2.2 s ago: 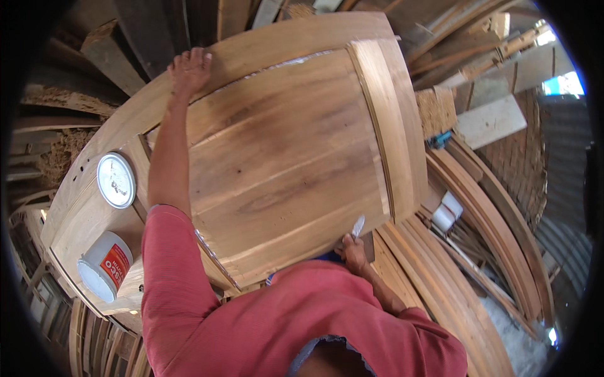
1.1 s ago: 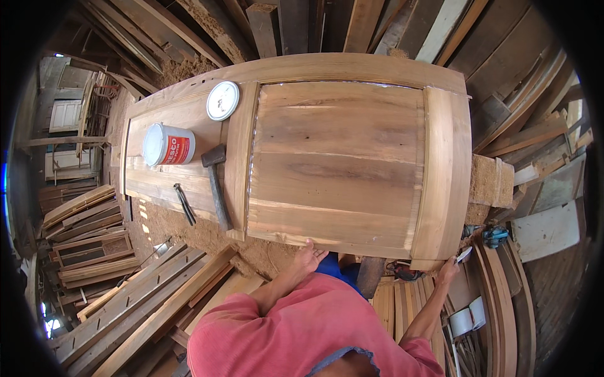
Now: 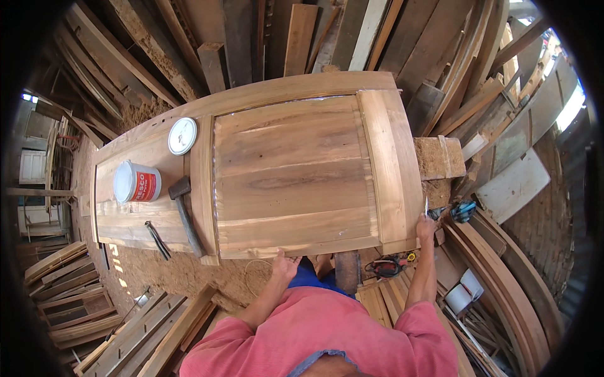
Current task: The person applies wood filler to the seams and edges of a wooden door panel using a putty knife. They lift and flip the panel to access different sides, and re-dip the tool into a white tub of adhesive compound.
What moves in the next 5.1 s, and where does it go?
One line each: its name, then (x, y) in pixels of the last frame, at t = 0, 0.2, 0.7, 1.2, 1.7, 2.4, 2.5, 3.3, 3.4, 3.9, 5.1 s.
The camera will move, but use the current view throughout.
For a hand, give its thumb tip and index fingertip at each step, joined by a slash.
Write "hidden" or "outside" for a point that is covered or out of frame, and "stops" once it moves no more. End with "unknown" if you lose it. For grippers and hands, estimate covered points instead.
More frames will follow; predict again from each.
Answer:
wooden panel door: (203, 187) (201, 186) (200, 185) (200, 189) (203, 190) (216, 193) (218, 197) (201, 195) (203, 194) (202, 199) (201, 189)
putty knife with wooden handle: (426, 212) (423, 216) (424, 227) (421, 225) (392, 173) (188, 149) stops
left hand: (277, 248)/(288, 245) (274, 250)/(285, 249) (274, 261)/(288, 260) (269, 256)/(274, 250) (282, 252)/(285, 250) (299, 258)/(305, 259) (301, 258)/(306, 259) (276, 252)/(279, 250) (278, 251)/(281, 249) (281, 256)/(286, 250) (301, 263)/(298, 259)
right hand: (422, 213)/(420, 217) (420, 218)/(418, 223) (421, 228)/(421, 231) (418, 226)/(416, 231) (389, 177)/(399, 172) (196, 148)/(202, 133) (202, 146)/(209, 131) (411, 181)/(418, 176) (412, 185)/(419, 179) (413, 176)/(419, 169) (350, 80)/(359, 81)

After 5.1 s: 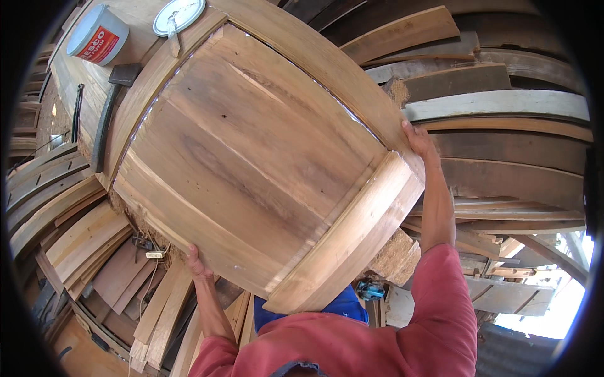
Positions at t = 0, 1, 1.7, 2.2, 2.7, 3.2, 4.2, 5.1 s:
wooden panel door: (143, 87) (143, 84) (127, 102) (133, 100) (135, 104) (142, 94) (148, 79) (145, 87)
left hand: (191, 244)/(193, 232) (169, 256)/(179, 234) (186, 249)/(197, 234) (189, 243)/(202, 231) (173, 243)/(184, 231) (148, 253)/(165, 234) (172, 243)/(184, 230) (182, 237)/(184, 227)
right hand: (407, 120)/(411, 127) (416, 122)/(419, 131) (427, 120)/(428, 132) (432, 130)/(433, 139) (429, 135)/(428, 142) (422, 132)/(423, 140) (414, 128)/(414, 141) (380, 215)/(398, 210)

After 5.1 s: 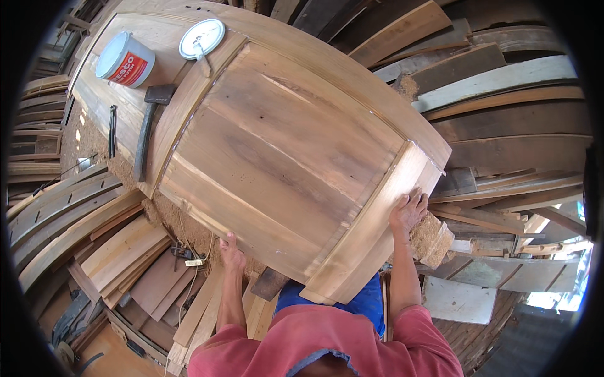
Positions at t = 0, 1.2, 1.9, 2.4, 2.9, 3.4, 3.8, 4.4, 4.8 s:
wooden panel door: (187, 102) (177, 118) (175, 114) stops
dark heavy hammer: (147, 123) (147, 123) (147, 123) (147, 123) (147, 123) (147, 123) (151, 115) (136, 107) (136, 107)
left hand: (229, 232)/(229, 225) (238, 217)/(242, 219) (236, 234)/(233, 232) (175, 161)/(164, 144) (200, 115)/(195, 93) (190, 152)/(186, 127) (155, 153)/(145, 132) (123, 131)/(112, 118) (121, 132)/(112, 126)
right hand: (407, 196)/(422, 190) (381, 205)/(397, 198) (315, 223)/(352, 213) (313, 226)/(350, 216) (316, 225)/(353, 220) (317, 221)/(351, 217) (321, 220)/(346, 216) (218, 141)/(238, 144) (218, 63)/(232, 53)

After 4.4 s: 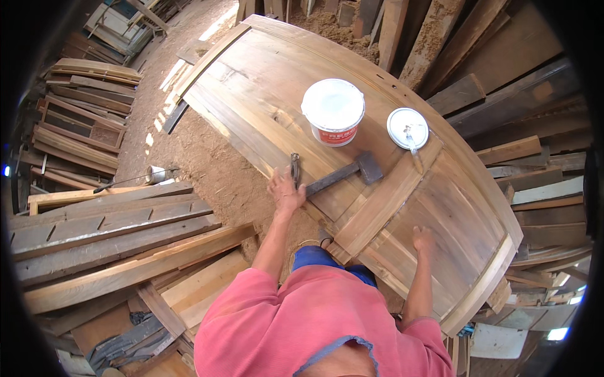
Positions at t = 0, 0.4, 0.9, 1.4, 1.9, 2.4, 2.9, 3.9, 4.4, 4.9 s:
putty knife with wooden handle: (414, 151) (413, 151) (393, 111) (367, 108) (340, 107) (419, 211) (427, 338) (434, 342) (428, 332) (434, 340)
black metal pincers: (295, 172) (293, 180) (284, 184) (281, 177) stops
left hand: (302, 187)/(287, 167) (295, 187)/(272, 173) (287, 177)/(276, 171) (312, 189)/(303, 168) (315, 199)/(314, 181) (307, 196)/(305, 176) (384, 258)/(392, 238) (389, 262)/(398, 248) stops
right hand: (415, 226)/(422, 229) (415, 157)/(423, 151) (398, 124)/(400, 116) (332, 104)/(333, 104) (347, 108)/(344, 107) (423, 222)/(420, 213) (425, 340)/(425, 334) (429, 344)/(431, 342) (423, 337)/(423, 332) (430, 342)/(429, 338)

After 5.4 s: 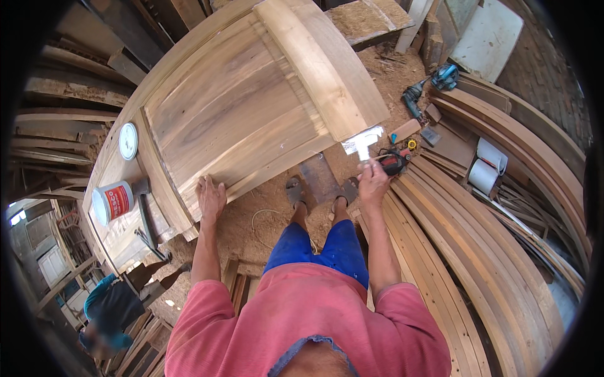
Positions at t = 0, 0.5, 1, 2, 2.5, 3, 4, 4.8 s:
putty knife with wooden handle: (364, 156) (366, 155) (393, 144) (393, 134) (377, 150) (383, 139) (393, 113) (399, 105)
left hand: (221, 186)/(208, 177) (221, 185)/(207, 175) (220, 184)/(206, 174) (215, 165)/(199, 162) (215, 164)/(200, 158) (218, 158)/(203, 151) (211, 157)/(201, 151) (211, 157)/(204, 152)
right hand: (368, 166)/(364, 160) (374, 162)/(370, 159) (398, 151)/(393, 148) (403, 140)/(401, 136) (388, 153)/(386, 148) (388, 144)/(390, 135) (401, 118)/(396, 113) (403, 111)/(397, 108)

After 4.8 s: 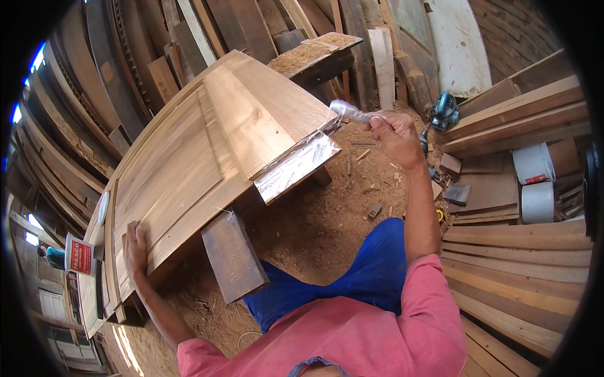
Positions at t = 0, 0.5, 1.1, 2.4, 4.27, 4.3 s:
putty knife with wooden handle: (361, 116) (331, 128) (292, 150) (363, 122) (324, 162) (324, 167)
right hand: (370, 121)/(362, 124) (340, 131)/(339, 122) (301, 141)/(303, 134) (380, 123)/(377, 126) (332, 177)/(333, 166) (334, 178)/(335, 168)

